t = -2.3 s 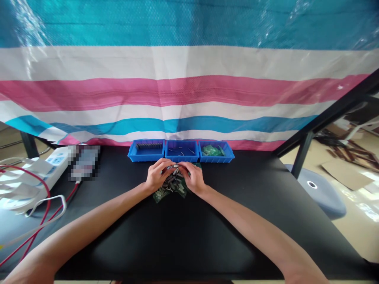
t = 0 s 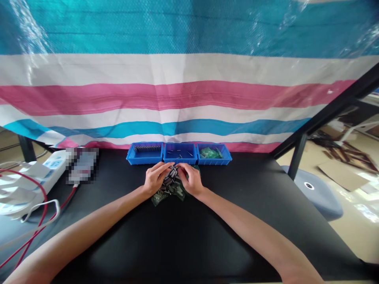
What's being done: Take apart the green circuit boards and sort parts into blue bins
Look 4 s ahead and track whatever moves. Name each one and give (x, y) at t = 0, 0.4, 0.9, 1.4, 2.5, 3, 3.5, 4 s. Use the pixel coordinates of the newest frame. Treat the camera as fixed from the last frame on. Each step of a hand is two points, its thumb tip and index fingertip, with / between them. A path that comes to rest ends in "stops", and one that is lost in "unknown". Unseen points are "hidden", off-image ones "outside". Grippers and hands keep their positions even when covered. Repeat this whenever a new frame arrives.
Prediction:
small silver metal cylinder: (174, 165) (172, 168) (174, 167) (160, 145) (140, 150) hidden hidden hidden
left hand: (169, 169)/(173, 164) (168, 169)/(169, 166) (171, 171)/(173, 165) (160, 147)/(159, 144) (141, 149)/(138, 147) (143, 149)/(138, 146) (165, 175)/(163, 173) (164, 176)/(165, 178)

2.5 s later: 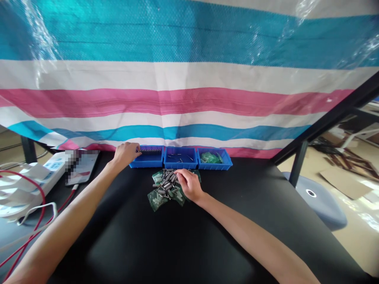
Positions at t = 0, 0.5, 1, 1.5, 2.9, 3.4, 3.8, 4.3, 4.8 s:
left hand: (141, 153)/(138, 150) (143, 152)/(138, 150) (164, 179)/(163, 177) (164, 180)/(164, 182) (169, 174)/(172, 171) (161, 170)/(165, 170) (160, 170)/(164, 170) (164, 171)/(169, 167) (166, 171)/(170, 165)
right hand: (179, 174)/(173, 174) (179, 174)/(173, 175) (179, 174)/(173, 174) (179, 174)/(173, 175) (176, 176)/(174, 178) (176, 174)/(178, 183) (176, 175)/(179, 183) (176, 175)/(178, 184) (177, 175)/(176, 180)

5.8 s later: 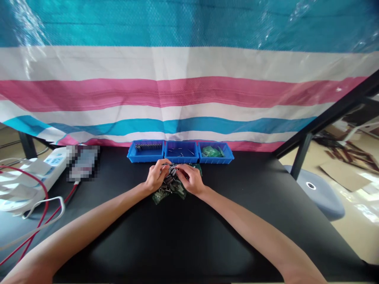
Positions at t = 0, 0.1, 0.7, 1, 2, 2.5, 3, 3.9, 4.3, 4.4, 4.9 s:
left hand: (168, 167)/(170, 163) (168, 167)/(170, 163) (172, 167)/(173, 164) (172, 167)/(174, 166) (167, 165)/(172, 163) (170, 168)/(171, 163) (171, 167)/(171, 163) (171, 168)/(171, 173) (173, 170)/(176, 166) (172, 170)/(177, 166) (173, 170)/(174, 170)
right hand: (178, 171)/(174, 169) (178, 171)/(174, 168) (181, 169)/(177, 169) (181, 169)/(178, 169) (177, 170)/(178, 176) (179, 170)/(175, 166) (179, 169)/(176, 172) (178, 170)/(178, 176) (180, 170)/(184, 182) (180, 170)/(185, 183) (180, 171)/(181, 183)

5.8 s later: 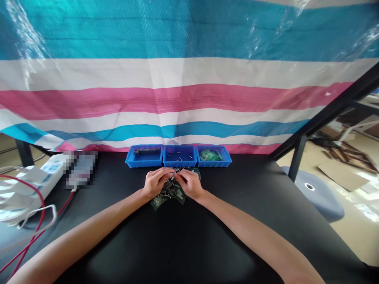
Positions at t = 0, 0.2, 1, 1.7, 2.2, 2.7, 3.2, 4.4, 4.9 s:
thin metal pin: (175, 172) (175, 171) (174, 169) (179, 159) hidden hidden hidden hidden hidden
small green plastic parts bag: hidden hidden hidden (188, 193) (188, 193) hidden hidden (172, 169) (172, 169)
left hand: (170, 174)/(174, 172) (166, 171)/(172, 169) (166, 172)/(172, 169) (164, 170)/(165, 165) (165, 170)/(168, 168) (167, 171)/(170, 169) (168, 172)/(172, 169) (171, 173)/(169, 175) (171, 174)/(169, 175)
right hand: (175, 175)/(174, 179) (175, 174)/(175, 179) (177, 174)/(174, 172) (181, 166)/(179, 170) (188, 186)/(192, 183) (189, 189)/(189, 192) (188, 191)/(187, 193) (176, 174)/(176, 176) (175, 173)/(177, 178)

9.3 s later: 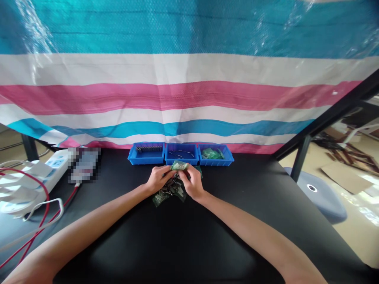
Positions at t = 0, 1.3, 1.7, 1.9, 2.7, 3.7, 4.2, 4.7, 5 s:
small green plastic parts bag: (179, 166) (174, 168) (185, 154) (209, 149) (212, 154) stops
left hand: (176, 172)/(173, 176) (174, 172)/(170, 179) (172, 169)/(174, 166) (171, 168)/(174, 166) (170, 168)/(174, 166) (172, 170)/(173, 165) (170, 168)/(175, 164) (171, 168)/(172, 164) (171, 168)/(171, 165)
right hand: (180, 171)/(177, 171) (179, 172)/(178, 172) (191, 153)/(191, 158) (212, 145)/(213, 148) (188, 170)/(190, 171) (183, 172)/(182, 164) (182, 175)/(179, 166) (181, 175)/(175, 167) (182, 174)/(174, 166)

